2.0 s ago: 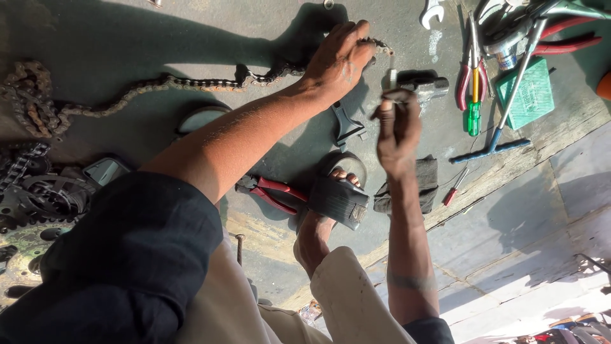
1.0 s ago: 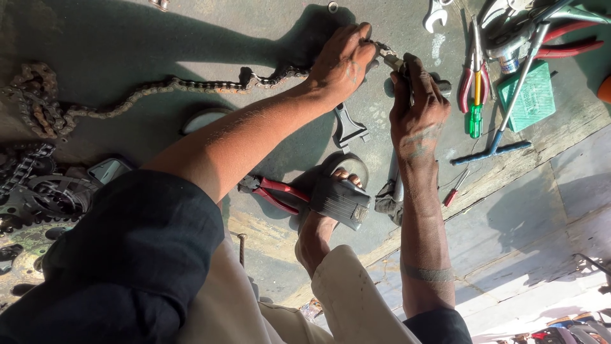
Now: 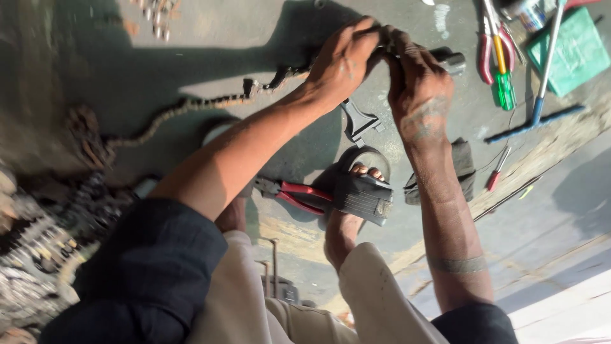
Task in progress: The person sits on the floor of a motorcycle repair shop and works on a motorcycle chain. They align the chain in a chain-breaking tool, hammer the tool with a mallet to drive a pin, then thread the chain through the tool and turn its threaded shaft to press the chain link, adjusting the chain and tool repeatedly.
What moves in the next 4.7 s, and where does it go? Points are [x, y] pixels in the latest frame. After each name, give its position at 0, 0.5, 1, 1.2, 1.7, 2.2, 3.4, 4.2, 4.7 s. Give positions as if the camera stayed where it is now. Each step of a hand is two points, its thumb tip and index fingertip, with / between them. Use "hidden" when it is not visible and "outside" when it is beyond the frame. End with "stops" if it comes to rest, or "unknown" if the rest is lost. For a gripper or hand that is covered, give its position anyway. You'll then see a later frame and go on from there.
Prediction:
steel-handled mallet: [449, 65] [435, 94] [435, 100] [462, 113] [427, 104] [426, 102] [442, 125] [424, 127] [419, 127]
threaded shaft with T-handle: [387, 46] [393, 59] [396, 58] [398, 57] [401, 82] [400, 80] [368, 25] [376, 34] [382, 42]
left hand: [363, 50]/[371, 40] [380, 59]/[384, 45] [381, 55]/[382, 43] [380, 55]/[384, 42] [379, 53]/[393, 37] [376, 54]/[389, 42] [382, 35]/[374, 27] [379, 42]/[382, 26] [373, 46]/[391, 24]
right hand: [390, 56]/[398, 31] [442, 98]/[454, 89] [426, 106]/[437, 108] [454, 103]/[462, 99] [405, 114]/[445, 77] [403, 113]/[442, 78] [437, 124]/[460, 105] [420, 125]/[445, 107] [412, 124]/[436, 108]

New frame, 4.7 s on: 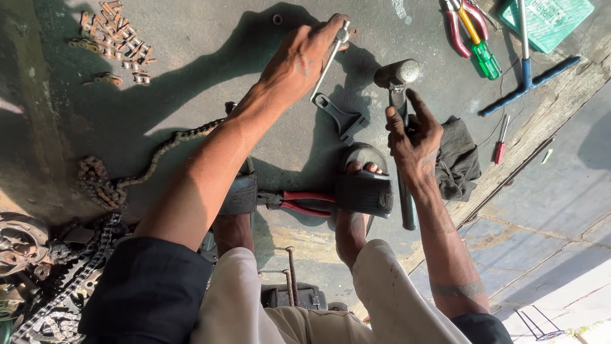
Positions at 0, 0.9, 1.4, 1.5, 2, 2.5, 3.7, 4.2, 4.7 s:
steel-handled mallet: [399, 113] [399, 101] [381, 95] [410, 99] [379, 97] [402, 101] [398, 111] [418, 122] [418, 122]
threaded shaft with T-handle: [340, 41] [345, 52] [342, 68] [351, 54] [341, 55] [336, 43] [347, 96] stops
left hand: [333, 47]/[344, 22] [328, 44]/[348, 28] [331, 48]/[343, 35] [332, 50]/[348, 32] [332, 47]/[346, 37] [329, 48]/[339, 27] [332, 90]/[339, 74] [324, 89]/[335, 76] [318, 76]/[323, 43]
right hand: [387, 112]/[411, 91] [380, 115]/[410, 84] [369, 112]/[398, 78] [399, 123]/[424, 100] [370, 110]/[385, 84] [392, 102]/[419, 79] [385, 112]/[393, 90] [338, 109]/[346, 109] [344, 114]/[351, 118]

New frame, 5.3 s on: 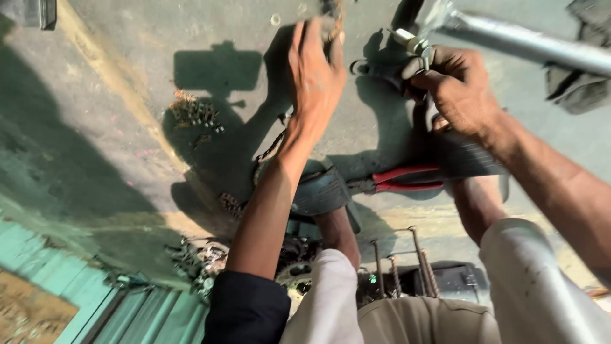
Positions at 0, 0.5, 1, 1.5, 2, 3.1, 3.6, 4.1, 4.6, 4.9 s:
rusty motorcycle chain: [272, 148] [274, 145] [271, 135] [271, 139] [255, 180] outside outside outside outside outside
threaded shaft with T-handle: [412, 44] [445, 50] [434, 78] [434, 72] [559, 87] hidden hidden hidden hidden hidden
black chain breaker body: [387, 76] [387, 76] [387, 76] [386, 70] [344, 116] hidden hidden hidden hidden hidden
left hand: [341, 37]/[334, 27] [395, 101]/[397, 91] [380, 141]/[400, 123] [372, 100]/[404, 83] [329, 100]/[341, 62] unknown
right hand: [414, 76]/[408, 76] [399, 95]/[424, 90] [418, 110]/[420, 106] [430, 103]/[443, 105] [515, 105]/[536, 106] unknown

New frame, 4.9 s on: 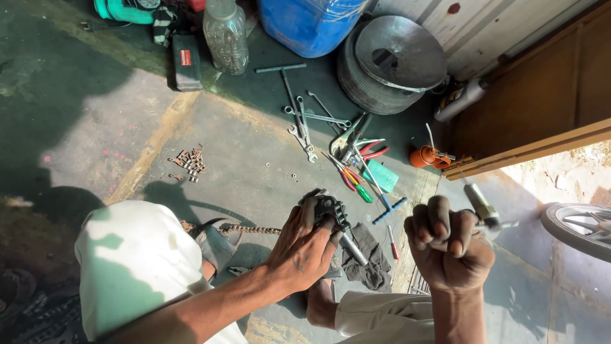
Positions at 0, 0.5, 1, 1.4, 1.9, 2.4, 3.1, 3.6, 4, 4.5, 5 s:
rusty motorcycle chain: [256, 229] [260, 230] [334, 214] [358, 222] [392, 311] [388, 285] [359, 270] [369, 320] [291, 282] [279, 278] [279, 281]
threaded shaft with T-handle: [482, 207] [393, 209] [501, 174] [602, 213] outside outside [569, 276] [520, 270] [408, 220] [361, 217] [368, 223]
black chain breaker body: [325, 207] [329, 207] [297, 180] [308, 209] [361, 284] [358, 285] [325, 250] [297, 221] [309, 213] [302, 233] [297, 231]
left hand: [337, 240]/[333, 218] [328, 243]/[329, 231] [338, 233]/[313, 189] [322, 226]/[310, 218] [336, 297]/[349, 289] [336, 315]/[338, 308] [332, 291]/[336, 283] [295, 234]/[303, 221] [322, 229]/[319, 194] [305, 234]/[296, 209] [307, 235]/[295, 206]
right hand: [454, 242]/[454, 254] [334, 234]/[345, 201] [471, 194]/[485, 193] [561, 213]/[573, 237] [582, 249]/[578, 252] [610, 238]/[595, 252] [547, 223]/[540, 245] [467, 222]/[473, 241] [368, 185]/[376, 208] [315, 201]/[327, 214] [317, 204]/[319, 198]

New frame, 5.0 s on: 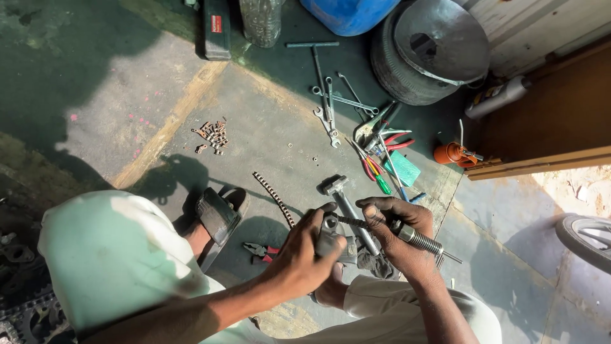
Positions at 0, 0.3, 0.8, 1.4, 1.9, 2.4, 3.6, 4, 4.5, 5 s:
rusty motorcycle chain: [311, 294] [312, 286] [323, 292] [347, 296] [317, 230] [312, 233] [336, 294] [337, 277] [331, 264] [334, 265]
threaded shaft with T-handle: [420, 241] [420, 242] [419, 237] [415, 243] [405, 260] [392, 257] [448, 222] [390, 204] [368, 216] [352, 217]
black chain breaker body: [331, 239] [326, 233] [341, 228] [357, 239] [350, 248] [348, 252] [349, 246] [325, 226] [313, 216] [318, 223]
left hand: [345, 245]/[331, 211] [345, 241]/[332, 218] [350, 242]/[342, 221] [360, 251]/[354, 234] [357, 258]/[358, 234] [360, 260]/[360, 242] [348, 234]/[347, 227] [323, 208]/[325, 207] [310, 197]/[313, 193] [314, 202]/[316, 200]
right hand: [363, 213]/[362, 205] [361, 216]/[359, 208] [365, 209]/[364, 203] [366, 218]/[368, 216] [356, 234]/[358, 199] [349, 232]/[352, 202] [410, 188]/[411, 174] [376, 212]/[378, 206] [362, 227]/[372, 213] [370, 236]/[371, 223]

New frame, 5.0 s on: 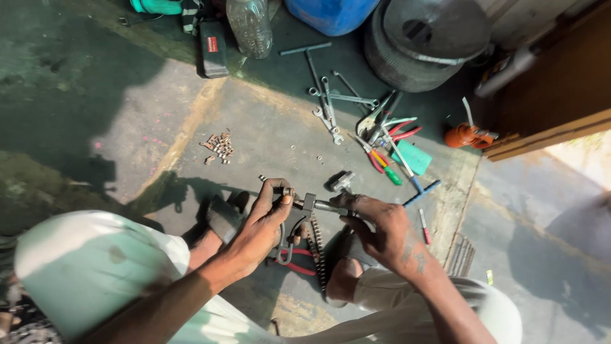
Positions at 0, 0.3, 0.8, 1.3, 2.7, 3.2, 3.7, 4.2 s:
rusty motorcycle chain: [318, 256] [322, 259] [318, 260] [311, 259] [305, 263] stops
right hand: [347, 222]/[345, 209] [345, 219]/[339, 201] [348, 221]/[336, 198] [348, 217]/[335, 191] [341, 209]/[339, 197] [342, 204]/[367, 145] [349, 219]/[342, 174] [340, 215]/[336, 191]

